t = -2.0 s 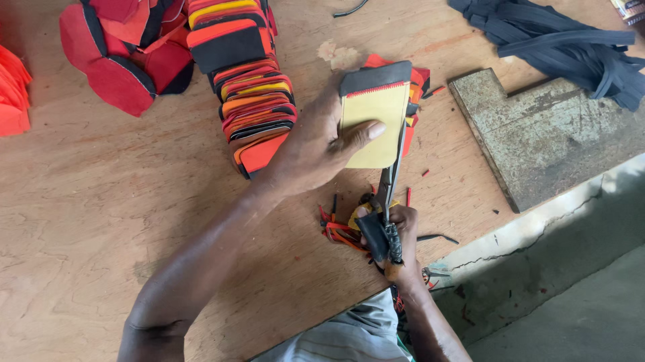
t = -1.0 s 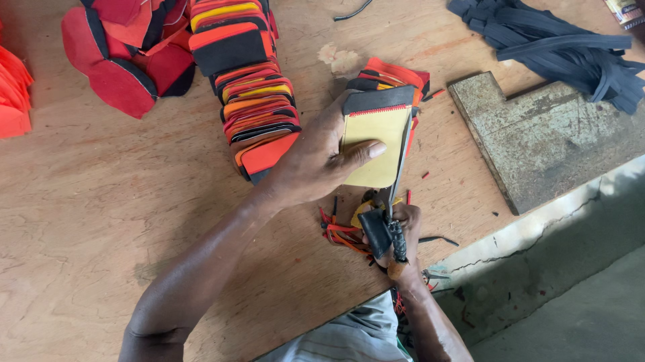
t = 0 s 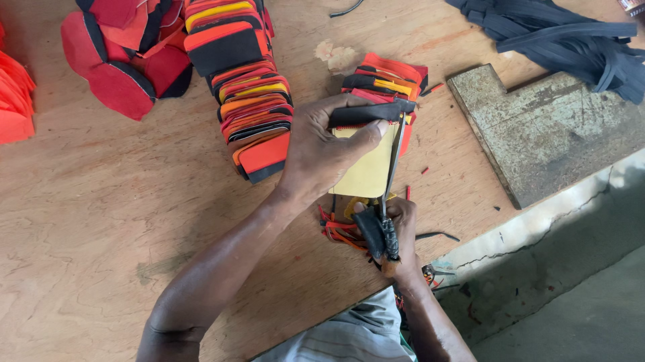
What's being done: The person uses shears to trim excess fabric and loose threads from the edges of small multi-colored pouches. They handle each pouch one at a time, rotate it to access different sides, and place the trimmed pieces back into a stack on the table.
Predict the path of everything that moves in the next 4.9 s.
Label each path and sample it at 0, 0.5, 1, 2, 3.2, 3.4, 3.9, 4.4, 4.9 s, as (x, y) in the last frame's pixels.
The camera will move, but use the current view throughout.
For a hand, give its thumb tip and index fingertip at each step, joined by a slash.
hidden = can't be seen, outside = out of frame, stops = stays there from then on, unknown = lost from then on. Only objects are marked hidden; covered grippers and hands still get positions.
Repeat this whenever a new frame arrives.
large shears with wrapped handles: (383, 201) (382, 200) (384, 201) (381, 204) (396, 185) (397, 185) (397, 187) (393, 187) (383, 197)
pale yellow pouch with black band: (366, 151) (366, 152) (367, 153) (366, 157) (372, 166) (372, 166) (363, 161) (353, 158) (337, 156)
left hand: (383, 125)/(387, 111) (387, 129)/(389, 115) (386, 130)/(388, 117) (379, 124)/(380, 119) (395, 140)/(399, 130) (396, 143)/(398, 127) (391, 144)/(395, 133) (388, 145)/(383, 135) (361, 153)/(365, 130)
right hand: (361, 212)/(389, 206) (359, 214)/(387, 204) (360, 209)/(388, 205) (358, 213)/(377, 201) (371, 191)/(380, 201) (373, 191)/(379, 198) (368, 199)/(370, 210) (368, 205)/(375, 220) (367, 213)/(386, 220)

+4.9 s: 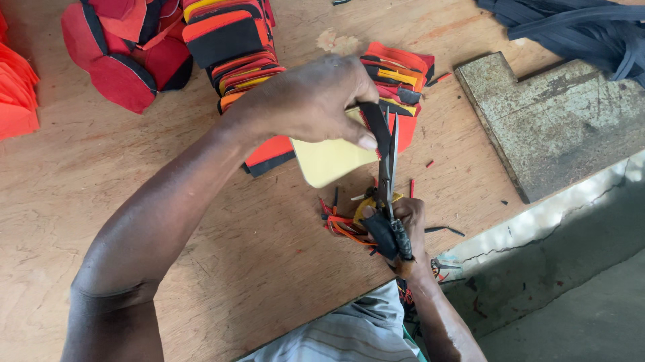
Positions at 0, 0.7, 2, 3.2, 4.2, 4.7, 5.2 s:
large shears with wrapped handles: (386, 191) (393, 182) (393, 182) (384, 190) (393, 187) (392, 178) (379, 175)
pale yellow pouch with black band: (338, 149) (366, 148) (363, 142) (350, 145) (353, 157) (360, 63) (352, 68)
left hand: (362, 147)/(366, 123) (387, 133)/(383, 108) (393, 127)/(368, 126) (384, 135)/(355, 128) (376, 153)/(348, 135) (352, 92)/(325, 61) (369, 107)/(369, 83)
right hand: (370, 207)/(389, 214) (365, 196)/(365, 192) (367, 196)/(368, 211) (361, 204)/(366, 222) (370, 201)/(373, 217) (364, 196)/(363, 200) (353, 194)/(364, 197)

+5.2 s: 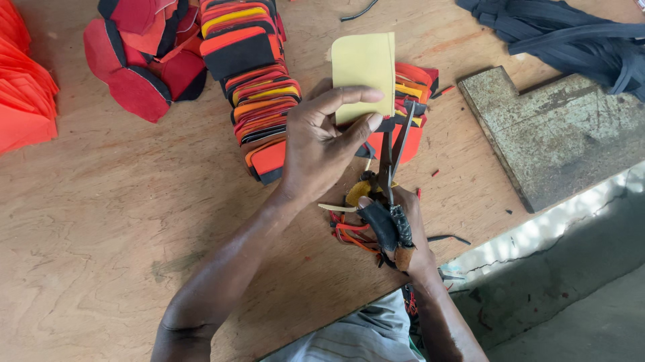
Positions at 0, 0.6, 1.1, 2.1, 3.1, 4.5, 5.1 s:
large shears with wrapped handles: (386, 183) (388, 181) (389, 183) (391, 188) (398, 186) (395, 189) (396, 194)
pale yellow pouch with black band: (363, 80) (374, 84) (383, 87) (386, 88) (393, 101) (387, 116) (389, 115)
left hand: (379, 117)/(379, 95) (385, 125)/(386, 97) (386, 130)/(391, 101) (388, 133)/(392, 102) (398, 146)/(406, 110) (393, 145)/(398, 110) (397, 145)/(398, 107)
right hand: (360, 201)/(371, 205) (361, 199)/(367, 203) (360, 195)/(364, 211) (367, 200)/(372, 212) (371, 191)/(382, 202) (369, 204)/(386, 185) (368, 205)/(374, 211)

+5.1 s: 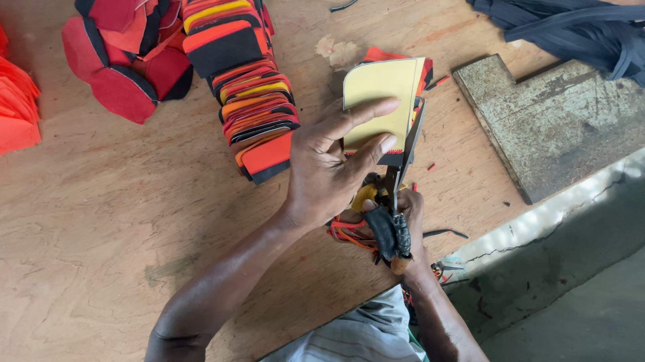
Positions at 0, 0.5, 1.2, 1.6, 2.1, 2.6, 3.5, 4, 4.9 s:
large shears with wrapped handles: (392, 189) (390, 189) (398, 191) (397, 188) (399, 190) (409, 194) (415, 189) (417, 193) (423, 201)
pale yellow pouch with black band: (381, 111) (377, 114) (391, 127) (390, 126) (395, 134) (408, 147) (286, 153) (294, 160) (252, 79)
left hand: (390, 141)/(390, 102) (389, 142)/(391, 97) (402, 156)/(404, 115) (398, 155)/(405, 110) (401, 162)/(407, 115) (406, 172)/(418, 127) (297, 169)/(272, 116) (313, 172)/(289, 139) (306, 99)/(262, 10)
right hand: (363, 202)/(370, 207) (364, 204)/(374, 217) (369, 190)/(374, 208) (373, 196)/(379, 205) (377, 205)/(404, 192) (384, 208)/(392, 208) (389, 201)/(392, 201) (392, 205)/(395, 201) (397, 211)/(400, 212)

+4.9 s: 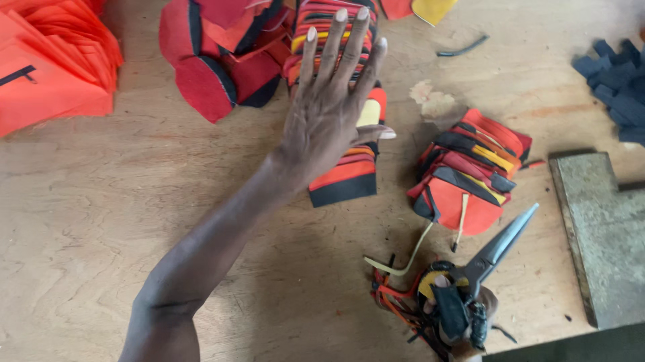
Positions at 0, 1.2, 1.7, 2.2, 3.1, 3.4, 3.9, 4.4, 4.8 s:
large shears with wrapped handles: (472, 274) (499, 281) (487, 276) (494, 277) (508, 285) (514, 290) (521, 302) (494, 295) (484, 278)
orange pouch with black corner: (460, 208) (460, 208) (460, 208) (460, 208) (452, 283) (454, 287) (446, 293) (501, 229) (500, 233)
short stack of multicolored pouches: (474, 165) (463, 188) (442, 228) (477, 242) stops
left hand: (388, 141)/(377, 44) (523, 157)/(501, 108) (479, 186)/(460, 157) (391, 269)/(418, 250) (431, 257)/(436, 240) (399, 275)/(431, 244) (423, 278)/(421, 258) (512, 230)/(505, 196) (502, 228)/(495, 216)
right hand: (441, 275)/(442, 275) (467, 276)/(464, 279) (459, 272)/(455, 278) (463, 269)/(463, 275) (474, 275)/(470, 281) (482, 279)/(479, 268) (492, 303)/(483, 288) (456, 302)/(453, 294) (451, 284)/(445, 279)

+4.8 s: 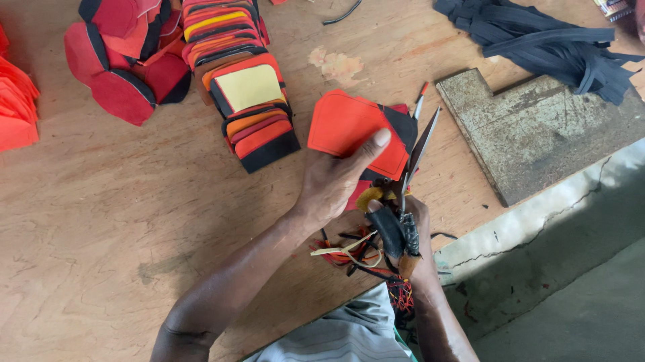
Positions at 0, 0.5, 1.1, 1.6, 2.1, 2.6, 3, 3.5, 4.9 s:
large shears with wrapped handles: (399, 193) (385, 190) (360, 205) (376, 188) (360, 196) (360, 195) (356, 198) (351, 199) (357, 182)
orange pouch with black corner: (361, 133) (334, 123) (315, 110) stops
left hand: (381, 138)/(377, 132) (363, 128)/(357, 122) (357, 123)/(340, 103) (343, 112)/(340, 106) (349, 118)/(334, 104) (355, 119)/(338, 106) (348, 116)/(335, 104) (348, 117)/(332, 100) (358, 110)/(342, 99)
right hand: (372, 205)/(373, 206) (360, 206)/(366, 204) (339, 222)/(354, 218) (352, 207)/(356, 210) (341, 218)/(360, 196) (336, 208)/(342, 208) (334, 214)/(339, 212) (329, 210)/(335, 211) (342, 213)/(357, 193)

